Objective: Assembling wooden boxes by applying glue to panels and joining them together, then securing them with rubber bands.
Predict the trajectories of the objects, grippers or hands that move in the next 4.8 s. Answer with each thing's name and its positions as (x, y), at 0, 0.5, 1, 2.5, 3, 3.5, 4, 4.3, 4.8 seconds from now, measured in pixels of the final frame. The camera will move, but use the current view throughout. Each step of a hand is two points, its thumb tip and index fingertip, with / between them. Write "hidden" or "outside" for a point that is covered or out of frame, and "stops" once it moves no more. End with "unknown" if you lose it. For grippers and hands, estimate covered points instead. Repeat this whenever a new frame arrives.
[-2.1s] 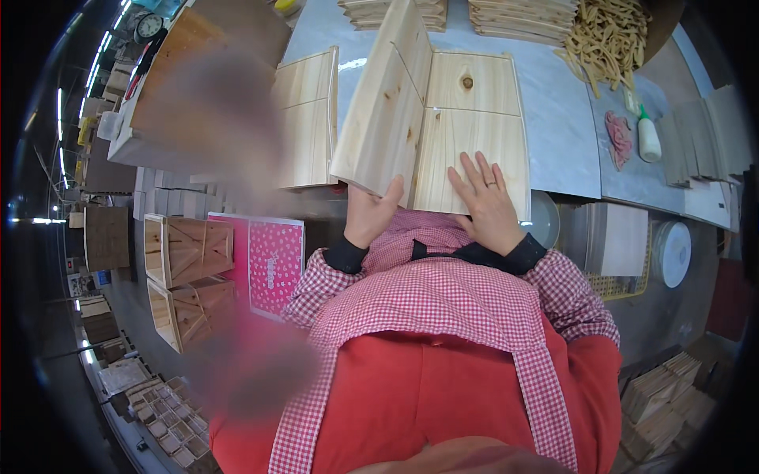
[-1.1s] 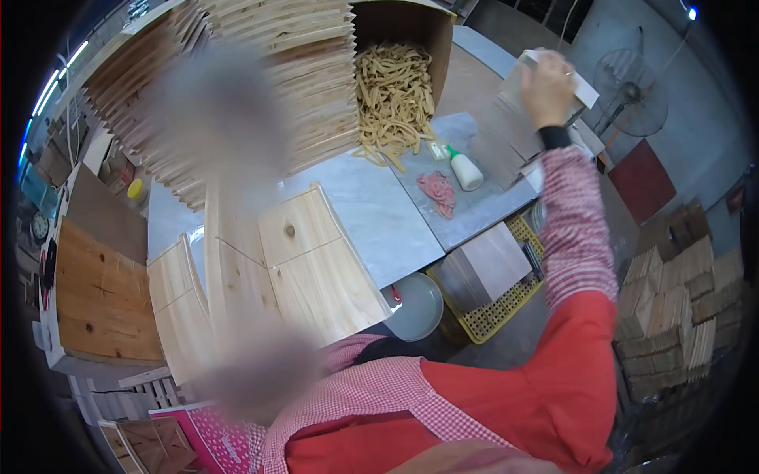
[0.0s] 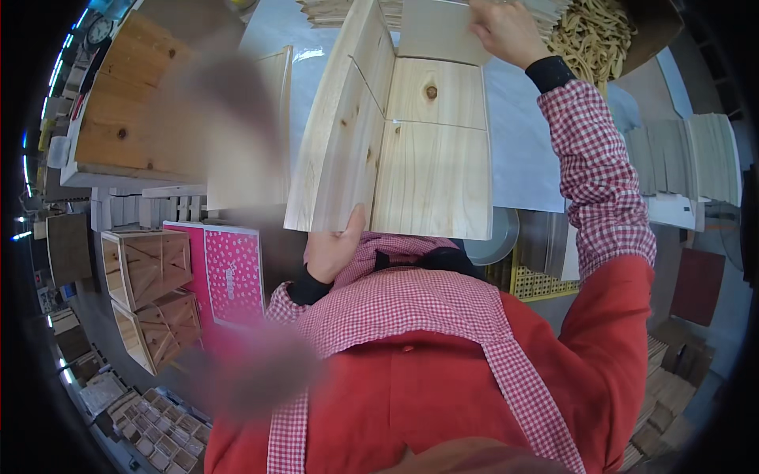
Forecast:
grooved wooden side panel: (346, 124) (346, 127) (353, 125) (380, 131) (360, 133) (360, 138) stops
pinkish square plywood divider: (573, 251) (573, 251) (573, 251) (586, 257) (550, 132) (440, 93) (443, 90) (437, 95) (436, 90)
left hand: (359, 211)/(352, 193) (358, 215)/(348, 200) (362, 218)/(354, 200) (349, 193)/(329, 167) (369, 204)/(360, 184) (371, 210)/(362, 188) (370, 212)/(365, 196) stops
right hand: (477, 27)/(480, 18) (463, 21)/(466, 11) (457, 24)/(467, 12) (590, 274)/(587, 283) (611, 165)/(615, 144) (470, 82)/(471, 70) (469, 80)/(469, 65) (475, 89)/(474, 75) (478, 85)/(477, 71)

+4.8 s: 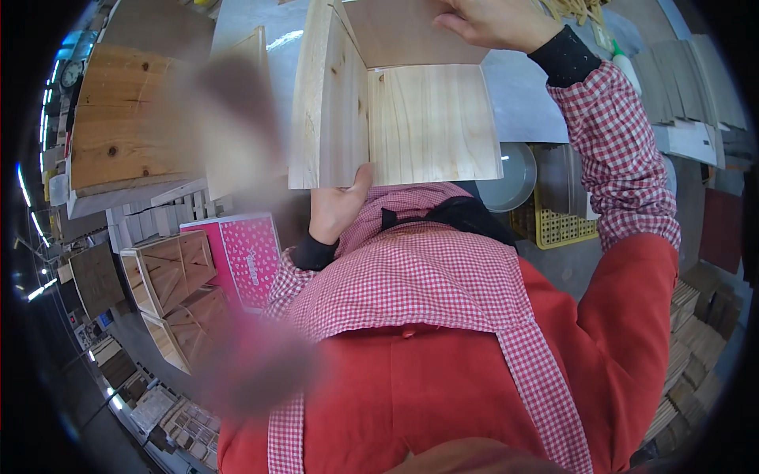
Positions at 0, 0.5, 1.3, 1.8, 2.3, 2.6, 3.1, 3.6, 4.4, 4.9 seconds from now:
grooved wooden side panel: (336, 97) (336, 93) (337, 81) (325, 81) (325, 81) (325, 81) (313, 97) (307, 97) (319, 93) (329, 96)
pinkish square plywood divider: (415, 33) (411, 39) (413, 39) (412, 30) (433, 29) stops
grooved wooden side panel: hidden hidden hidden hidden hidden (693, 100) (555, 76) (533, 78) (509, 67) (516, 65)
left hand: (367, 169)/(358, 154) (370, 174)/(361, 154) (343, 173)/(342, 140) unknown
right hand: (454, 17)/(449, 2) (441, 20)/(433, 4) (438, 16)/outside (472, 18)/outside unknown

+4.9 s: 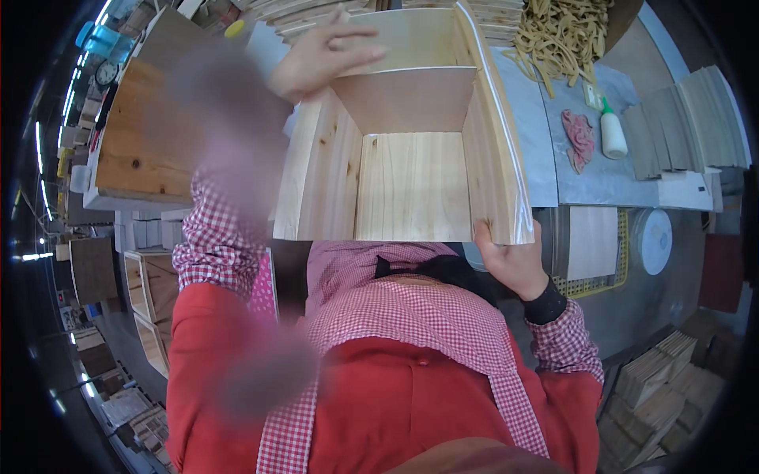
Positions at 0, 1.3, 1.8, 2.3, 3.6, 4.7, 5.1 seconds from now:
grooved wooden panel with a large knot: (413, 172) (413, 172) (413, 172) (409, 176) (367, 238) stops
grooved wooden side panel: (323, 154) (327, 160) (324, 147) (330, 151) (290, 260) stops
pale square plywood sheet: (409, 38) (409, 38) (409, 38) (400, 42) (304, 102) hidden hidden
pinkish square plywood divider: (407, 100) (407, 102) (403, 101) (407, 98) (332, 167) hidden hidden
grooved wooden side panel: (492, 130) (495, 126) (491, 122) (492, 125) (418, 286) stops
framed wooden panel: hidden hidden hidden hidden (161, 152) (350, 125) (357, 127)
left hand: (370, 43)/(369, 35) (380, 74)/(373, 76) (337, 29)/(354, 24) (324, 44)/(354, 53) (219, 215)/(191, 186) (323, 208)/(307, 153) (335, 216)/(326, 171)
right hand: (481, 225)/(489, 216) (481, 224)/(485, 214) (507, 221)/(505, 194) (498, 63)/(483, 80) (542, 281)/(545, 257) (500, 174)/(445, 136) (499, 193)/(452, 152)

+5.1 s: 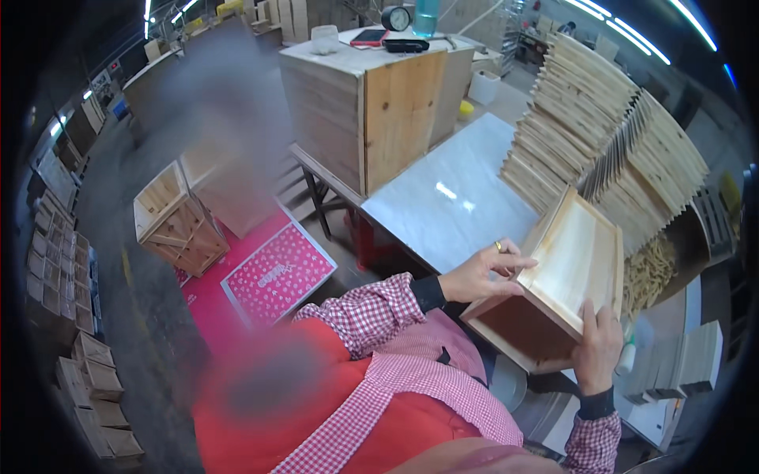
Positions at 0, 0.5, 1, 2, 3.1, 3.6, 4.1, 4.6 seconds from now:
grooved wooden panel with a large knot: (510, 326) (513, 326) (522, 344) (511, 336) stops
grooved wooden side panel: (498, 296) (505, 298) (509, 305) hidden (489, 311) stops
grooved wooden side panel: (557, 358) (567, 363) (576, 361) (565, 359) stops
framed wooden panel: (575, 261) (580, 277) (577, 285) (562, 272) (562, 272) (562, 272) (562, 272) (563, 262)
tan rubber band: hidden hidden hidden (644, 277) (552, 299) (535, 289) (538, 289) (549, 265)
left hand: (518, 292)/(535, 266) (512, 287)/(530, 262) (492, 275)/(509, 253) (504, 184)/(497, 208) (469, 275)/(459, 256) (424, 292)/(438, 288) (498, 313)/(529, 313) (582, 353)/(605, 351)
right hand: (593, 335)/(592, 302) (598, 354)/(619, 332) (586, 358)/(606, 335) (652, 274)/(653, 277) (626, 380)/(625, 387) (549, 376)/(553, 377) (575, 349)/(583, 341) (618, 284)/(619, 288)

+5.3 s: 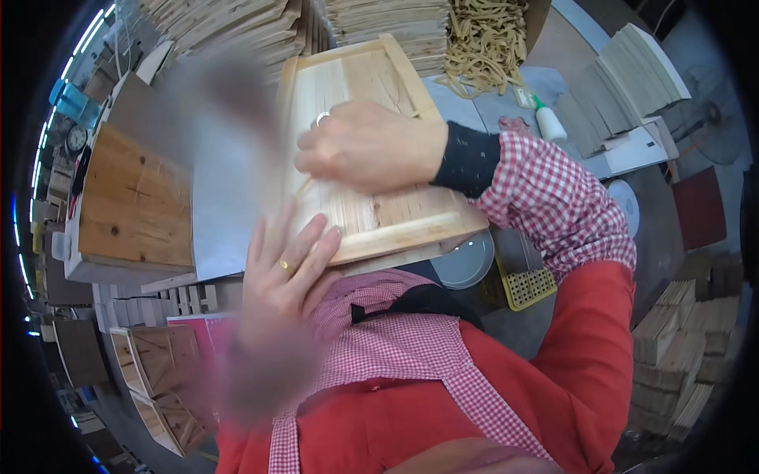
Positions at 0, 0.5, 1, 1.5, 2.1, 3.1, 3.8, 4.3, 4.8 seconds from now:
grooved wooden side panel: (301, 312) (301, 312) (301, 312) (301, 312) (301, 312) (301, 312) (301, 312) (308, 271) hidden
framed wooden panel: (368, 148) (367, 157) (357, 185) (340, 197) (292, 245) (292, 245) (292, 245) (352, 154) (298, 245)
tan rubber band: (306, 184) (327, 150) stops
tan rubber band: hidden hidden hidden hidden (253, 231) (384, 268) (330, 202) stops
left hand: (328, 276)/(340, 235) (315, 275)/(310, 234) (299, 297)/(295, 264) (301, 300)/(272, 249) (221, 269)/(234, 228) (302, 289)/(312, 272) (260, 133)/(278, 135) (308, 95)/(309, 115) (176, 113)/(202, 113)
right hand: (328, 161)/(332, 148) (449, 60)/(453, 58) (515, 65)/(515, 58) outside (313, 252)/(310, 230) (476, 236)/(483, 238) (459, 84)/(456, 85) (394, 68)/(412, 87) (380, 42)/(402, 17)

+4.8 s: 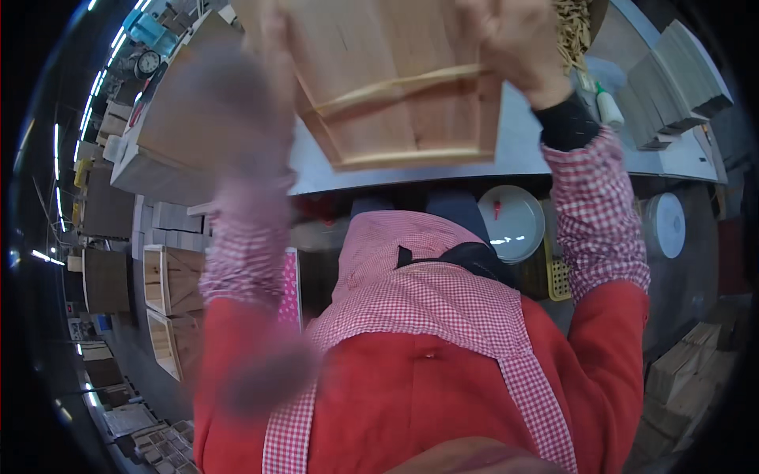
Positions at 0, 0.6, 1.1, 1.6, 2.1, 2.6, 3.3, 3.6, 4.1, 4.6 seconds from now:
grooved wooden side panel: hidden hidden (431, 51) (463, 48) hidden hidden hidden hidden hidden hidden
framed wooden panel: (397, 59) (399, 75) (370, 89) (412, 68) (395, 86) (380, 90) stops
tan rubber band: hidden hidden hidden hidden hidden hidden (538, 83) (540, 80) (572, 32) (403, 197)
left hand: (283, 14)/(299, 28) (293, 89)/(304, 94) (304, 8)/outside outside outside (335, 274)/(329, 264) (346, 301)/(345, 297) (331, 281)/(330, 278) (310, 194)/(302, 176) (371, 233)/(359, 209)
right hand: outside (428, 66)/(459, 20) (459, 76)/(456, 87) (461, 26)/(459, 42) (517, 33)/(515, 51) (535, 63)/(541, 79) (553, 82)/(552, 76) (549, 76)/(551, 74) (561, 9)/(559, 8) (442, 190)/(472, 174)

